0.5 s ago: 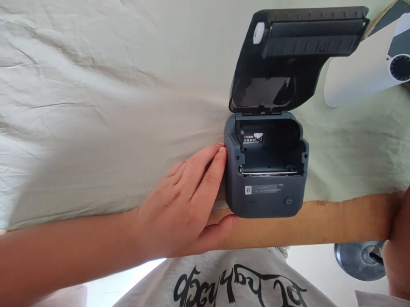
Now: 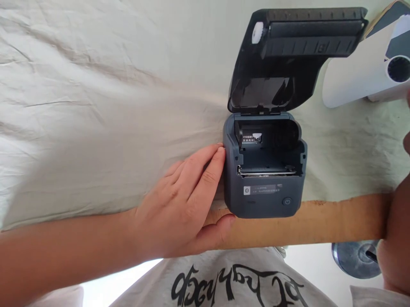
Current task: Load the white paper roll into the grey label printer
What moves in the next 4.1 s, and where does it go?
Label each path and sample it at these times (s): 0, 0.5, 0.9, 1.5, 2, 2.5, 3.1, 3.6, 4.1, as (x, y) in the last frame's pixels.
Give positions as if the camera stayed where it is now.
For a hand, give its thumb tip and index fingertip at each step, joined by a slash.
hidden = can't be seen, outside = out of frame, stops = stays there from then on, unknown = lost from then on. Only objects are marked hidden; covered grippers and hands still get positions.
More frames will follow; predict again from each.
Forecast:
white paper roll with wide black core: (373, 72) (334, 126) (327, 128) (323, 131) (331, 122) (302, 137) (270, 157) (269, 164) (273, 188)
left hand: (233, 214)/(235, 150) (233, 214)/(233, 150) (232, 215)/(232, 149) (231, 216)/(234, 148) (230, 215)/(235, 148) (228, 210)/(226, 149) (230, 212)/(237, 158) (218, 205)/(255, 197) (223, 211)/(256, 199)

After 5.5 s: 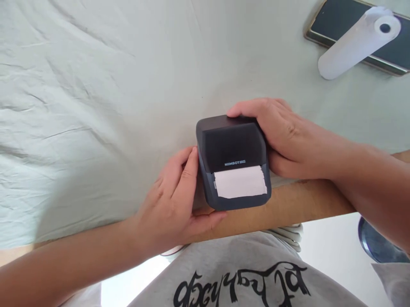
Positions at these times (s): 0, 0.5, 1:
grey label printer: (233, 162) (228, 136) (225, 139)
left hand: (225, 210)/(207, 142) (212, 179)/(206, 128) (217, 192)/(200, 124)
right hand: (250, 150)/(221, 126) (259, 128)/(231, 91) (256, 129)/(226, 90)

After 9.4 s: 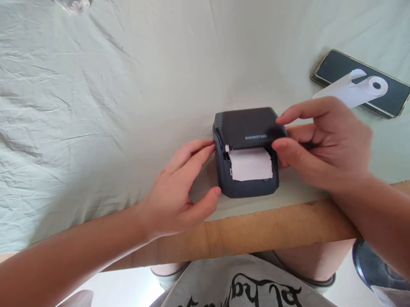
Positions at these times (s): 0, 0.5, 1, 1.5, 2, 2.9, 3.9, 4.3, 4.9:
white paper roll with wide black core: (250, 163) (247, 143) (331, 100) (285, 108) (286, 104) stops
white paper roll with narrow core: (354, 92) (354, 92) (354, 92) (354, 92) (343, 88) (317, 98) (319, 95) (314, 89) (322, 95)
left hand: (211, 180)/(215, 146) (210, 178)/(218, 147) (208, 179)/(219, 147) (206, 178)/(220, 144) (203, 177)/(216, 145) (202, 175)/(218, 144) (205, 178)/(223, 141) (197, 192)/(208, 140) (209, 186)/(222, 138)
right hand: (263, 133)/(268, 124) (250, 138)/(251, 134) (336, 106)/(306, 93) (269, 121)/(278, 102) (321, 103)/(338, 83) (283, 111)/(295, 93) (286, 107)/(303, 81) (283, 113)/(307, 93) (287, 113)/(309, 85)

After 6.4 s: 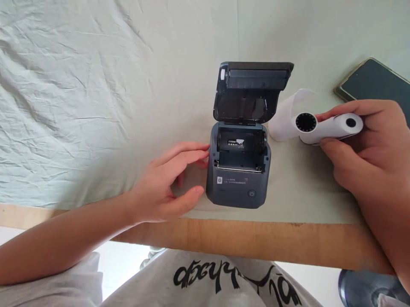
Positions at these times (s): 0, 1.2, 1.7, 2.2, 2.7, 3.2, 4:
white paper roll with narrow core: (334, 128) hidden (334, 115) (266, 145) (240, 147) (237, 167) (239, 185)
left hand: (201, 186)/(219, 157) (199, 190)/(218, 159) (198, 186)/(215, 162) (199, 185)/(216, 162) (201, 186)/(217, 160) (210, 213)/(230, 176) (209, 212)/(228, 182)

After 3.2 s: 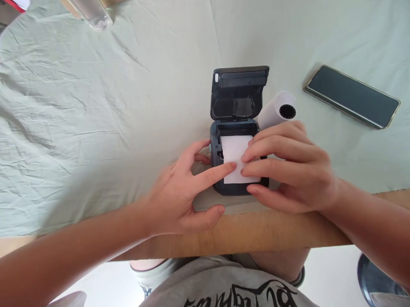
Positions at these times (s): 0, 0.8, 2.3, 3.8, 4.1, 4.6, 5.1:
grey label printer: (239, 158) (241, 156) (244, 172) stops
white paper roll with narrow core: (239, 153) (243, 172) (247, 185) (247, 185) (246, 162) (247, 159) (342, 98)
left hand: (220, 207)/(233, 165) (218, 208)/(233, 171) (221, 203)/(222, 143) (222, 207)/(221, 148) (223, 207)/(221, 148) (223, 209)/(219, 151) (221, 204)/(220, 142)
right hand: (248, 170)/(251, 175) (260, 161)/(238, 156) (277, 162)/(282, 167) (268, 135)/(280, 142) (252, 147)/(251, 146) (253, 156)/(263, 147) (332, 78)/(339, 106)

